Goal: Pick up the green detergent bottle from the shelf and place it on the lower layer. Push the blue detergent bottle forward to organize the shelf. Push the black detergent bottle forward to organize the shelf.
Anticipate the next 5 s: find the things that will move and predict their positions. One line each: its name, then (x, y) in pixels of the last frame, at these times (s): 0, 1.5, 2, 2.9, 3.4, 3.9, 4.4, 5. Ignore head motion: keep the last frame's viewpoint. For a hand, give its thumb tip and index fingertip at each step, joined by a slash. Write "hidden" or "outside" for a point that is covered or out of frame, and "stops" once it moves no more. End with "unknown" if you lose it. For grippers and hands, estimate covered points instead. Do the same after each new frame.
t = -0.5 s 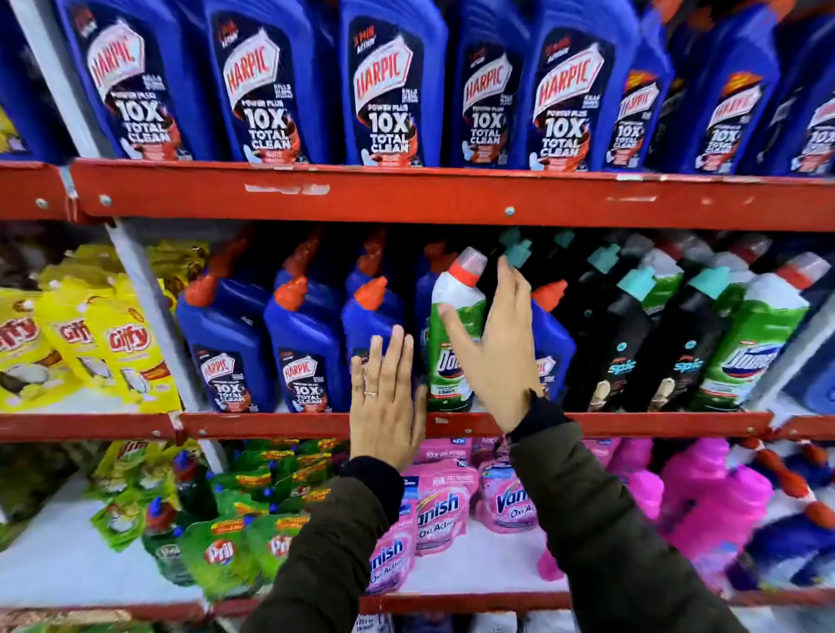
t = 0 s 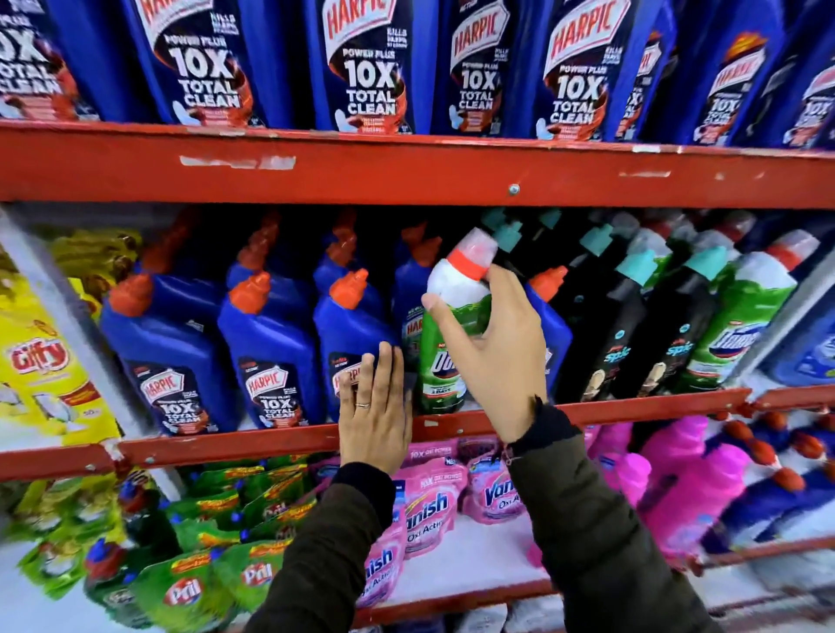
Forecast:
green Domex bottle: (450, 329) (468, 540) stops
blue Harpic bottle: (549, 337) (549, 337) (502, 340) (443, 348) (450, 347) stops
black Spic bottle: (675, 326) (675, 326) (675, 326) (675, 326) (675, 326) (681, 327) (606, 337) (516, 338)
right hand: (432, 293)/(464, 277) (473, 447)/(519, 407) (484, 318)/(512, 306) (420, 320)/(470, 278) (668, 266)/(735, 251) (672, 296)/(723, 291) (604, 282)/(658, 274) (498, 299)/(551, 283)

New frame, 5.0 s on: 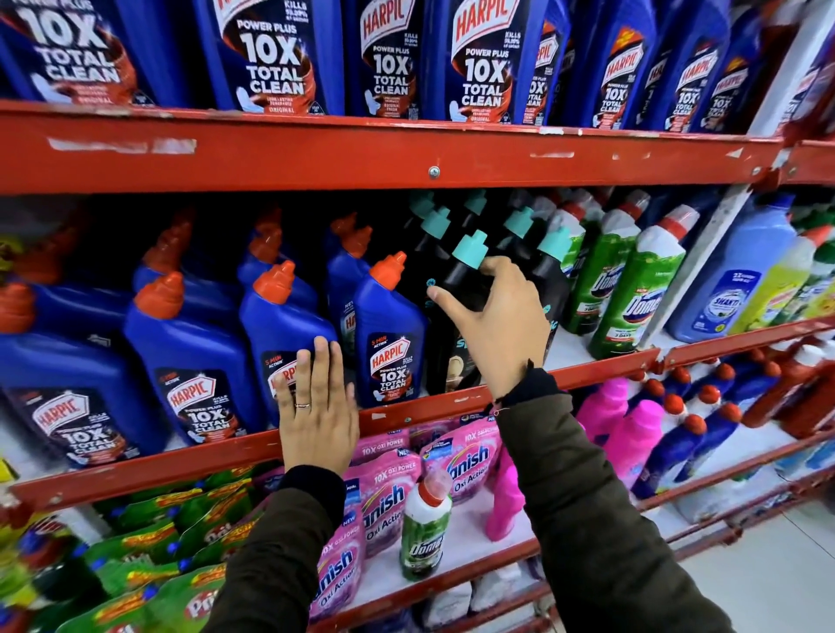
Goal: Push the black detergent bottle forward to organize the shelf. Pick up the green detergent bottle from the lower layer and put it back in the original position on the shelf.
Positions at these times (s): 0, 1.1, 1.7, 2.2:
green Domex bottle: (425, 526) (435, 507) (610, 303) (601, 292)
right hand: (432, 284)/(480, 265) (420, 502)/(458, 472) (600, 281)/(656, 264) (592, 270)/(641, 251)

